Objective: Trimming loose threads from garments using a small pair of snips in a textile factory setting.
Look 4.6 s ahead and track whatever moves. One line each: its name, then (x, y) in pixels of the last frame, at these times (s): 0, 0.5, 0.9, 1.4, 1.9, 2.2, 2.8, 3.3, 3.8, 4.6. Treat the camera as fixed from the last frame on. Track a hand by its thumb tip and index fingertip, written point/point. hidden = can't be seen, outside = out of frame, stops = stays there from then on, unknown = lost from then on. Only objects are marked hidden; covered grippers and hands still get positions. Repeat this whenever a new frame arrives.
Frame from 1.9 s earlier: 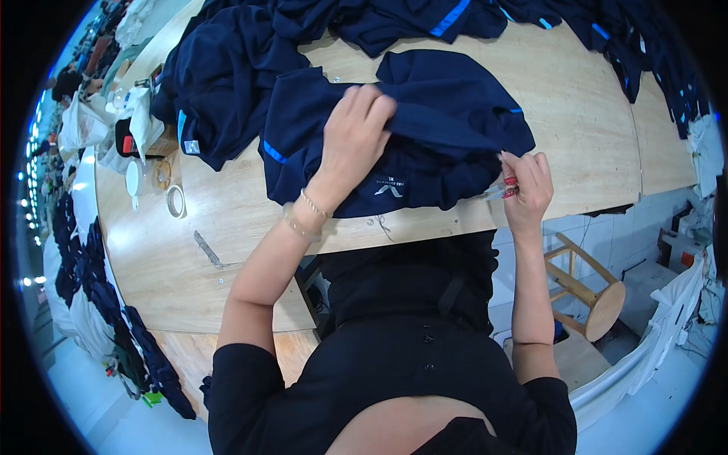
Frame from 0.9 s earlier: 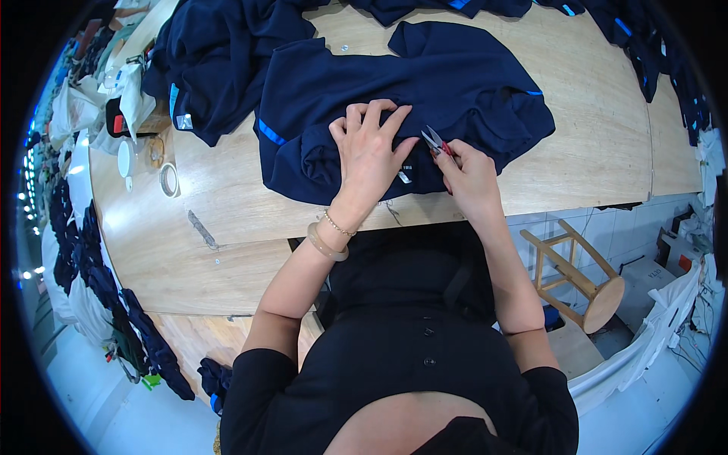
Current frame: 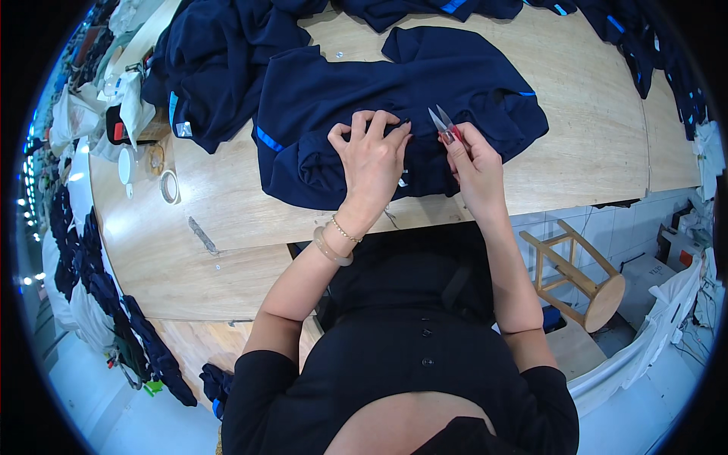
red-handled thread snips: (447, 130) (443, 147) (433, 146) (432, 145) (431, 144) (501, 129) (477, 132) (482, 138) (480, 136) (483, 132)
left hand: (404, 138)/(406, 126) (403, 132)/(403, 127) (404, 132)/(405, 127) (403, 131)/(404, 127) (398, 132)/(399, 127) (315, 218)/(319, 213) (390, 130)/(386, 110) (216, 154)/(237, 165) (381, 127)/(381, 118) (385, 123)/(391, 106)
right hand: (445, 137)/(442, 143) (437, 150)/(451, 148) (432, 150)/(444, 149) (432, 150)/(443, 146) (433, 148)/(441, 145) (501, 140)/(501, 129) (474, 136)/(473, 113) (479, 142)/(474, 117) (475, 140)/(472, 116) (476, 137)/(474, 113)

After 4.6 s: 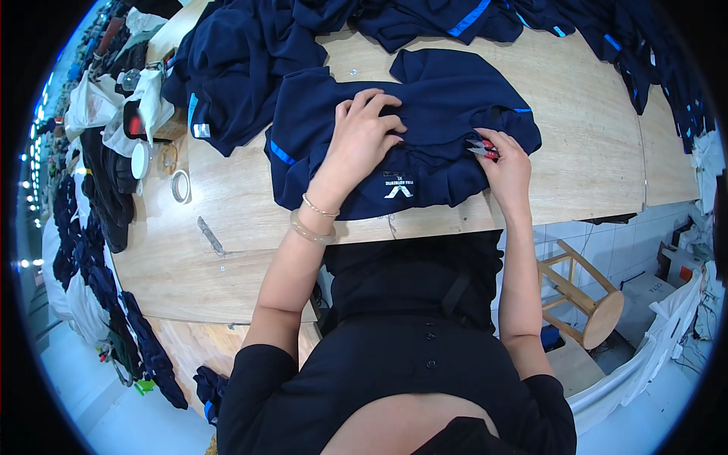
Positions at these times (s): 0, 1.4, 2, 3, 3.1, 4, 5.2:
navy shorts with blue stripes: (407, 131) (404, 137) (424, 100) (407, 116) stops
red-handled thread snips: (485, 149) (509, 151) (595, 103) (561, 116) (554, 109) (555, 117) (556, 116)
left hand: (393, 138)/(400, 122) (330, 163)/(329, 157) (261, 96)/(270, 83) (486, 361)/(499, 359) (502, 365)/(518, 361) (598, 352)/(627, 301) (668, 309)/(664, 272)
right hand: (477, 154)/(476, 131) (494, 162)/(488, 149) (599, 99)/(596, 91) (536, 115)/(550, 103) (533, 113)/(546, 100) (548, 117)/(556, 104) (547, 118)/(554, 104)

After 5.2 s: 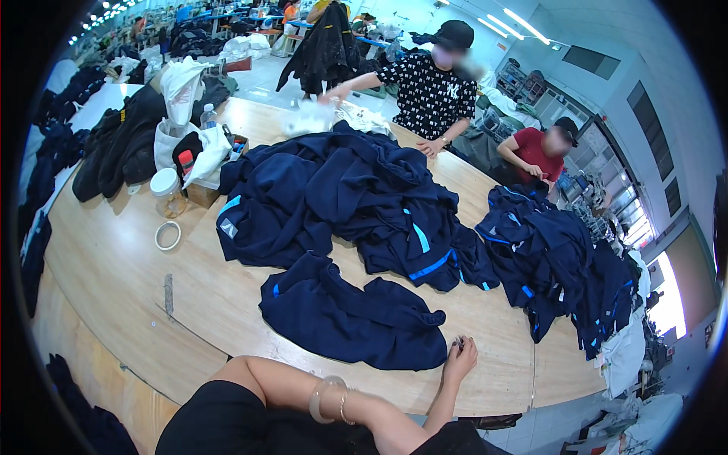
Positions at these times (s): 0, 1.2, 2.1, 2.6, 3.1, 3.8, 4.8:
left hand: (516, 409)/(527, 414) (444, 289)/(529, 333) outside outside outside (452, 426)/(450, 431) (334, 381)/(339, 379)
right hand: (454, 347)/(463, 338) (459, 347)/(468, 338) (533, 325)/(535, 327) (554, 326)/(558, 324) (544, 338)/(544, 337) (494, 307)/(496, 307) (177, 372)/(164, 340)

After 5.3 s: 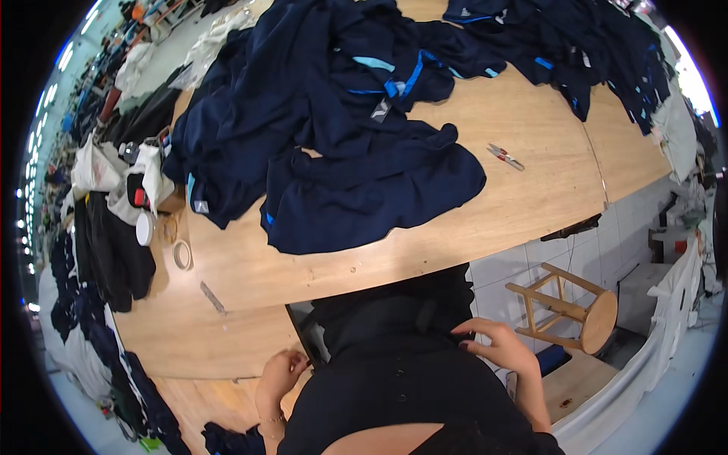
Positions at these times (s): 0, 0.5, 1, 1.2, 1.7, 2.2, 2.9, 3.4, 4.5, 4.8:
red-handled thread snips: (506, 157) (506, 157) (506, 157) (506, 157) (506, 157) (506, 157) (506, 153) (507, 146) (435, 189) (430, 187)
left hand: (312, 356)/(307, 354) (316, 155)/(325, 144) (321, 194)/(319, 173) (322, 196)/(323, 179) (309, 258)/(321, 245) (286, 212)/(290, 200) (365, 170)/(373, 156) (381, 178)/(384, 159) (389, 183)/(393, 161) (390, 184)/(394, 163)
right hand: (458, 344)/(450, 327) (461, 106)/(446, 97) (523, 130)/(512, 129) (526, 140)/(527, 139) (458, 181)/(468, 171) (454, 178)/(456, 162) (502, 151)/(509, 140) (487, 150)/(490, 143) (425, 196)/(434, 185) (421, 193)/(429, 184)

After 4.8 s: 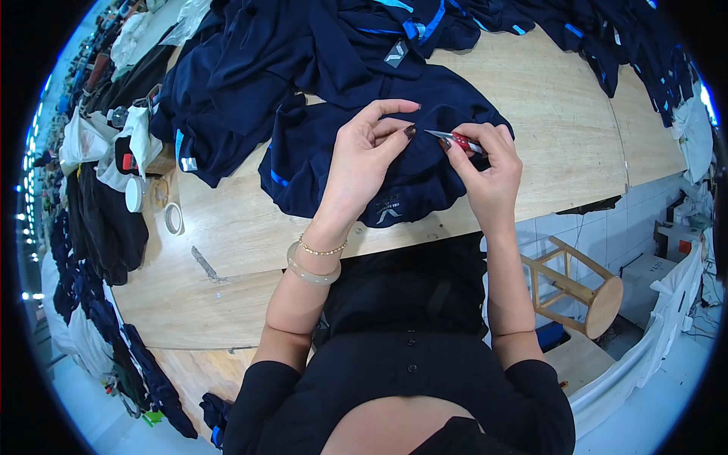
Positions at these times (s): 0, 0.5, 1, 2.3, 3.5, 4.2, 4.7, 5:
navy shorts with blue stripes: (392, 150) (394, 151) hidden (383, 157) (350, 43) (380, 137) stops
red-handled thread snips: (456, 140) (453, 139) (457, 138) (489, 140) outside (498, 176) (439, 191) (443, 198)
right hand: (446, 147)/(455, 137) (446, 147)/(457, 134) (448, 145)/(459, 137) (476, 160)/(477, 147) unknown

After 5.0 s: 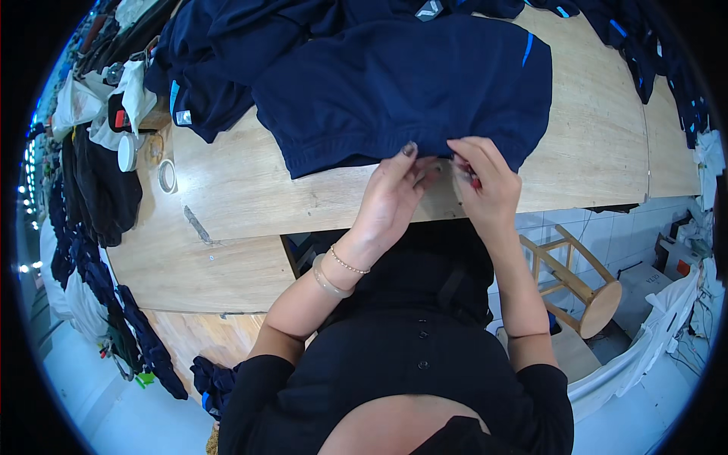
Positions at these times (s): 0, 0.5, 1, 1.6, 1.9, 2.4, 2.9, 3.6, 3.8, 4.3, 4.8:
navy shorts with blue stripes: (404, 97) (406, 103) (404, 98) (390, 104) (389, 102) (393, 103) (390, 102) (388, 100) (388, 99) (389, 99) (407, 107)
red-handled thread snips: (469, 174) (480, 201) (497, 170) (420, 87) (509, 47) (420, 61) (438, 76) (400, 106) (402, 106) (403, 105) (351, 196)
left hand: (411, 152)/(423, 143) (394, 132)/(406, 123) (306, 125)/(360, 102) (342, 141)/(365, 114) (370, 149)/(384, 129) (379, 121)/(375, 105) (335, 93)/(340, 100) (337, 83)/(342, 92) (339, 84)/(342, 93) (325, 82)/(330, 90) (263, 106)/(263, 101)
right hand: (458, 166)/(452, 143) (465, 178)/(460, 157) (474, 158)/(472, 139) (374, 96)/(379, 81) (457, 50)/(450, 59) (376, 80)/(374, 87) (435, 86)/(437, 77) (400, 115)/(402, 99) (400, 114)/(402, 99) (403, 113)/(406, 102) (339, 207)/(322, 179)

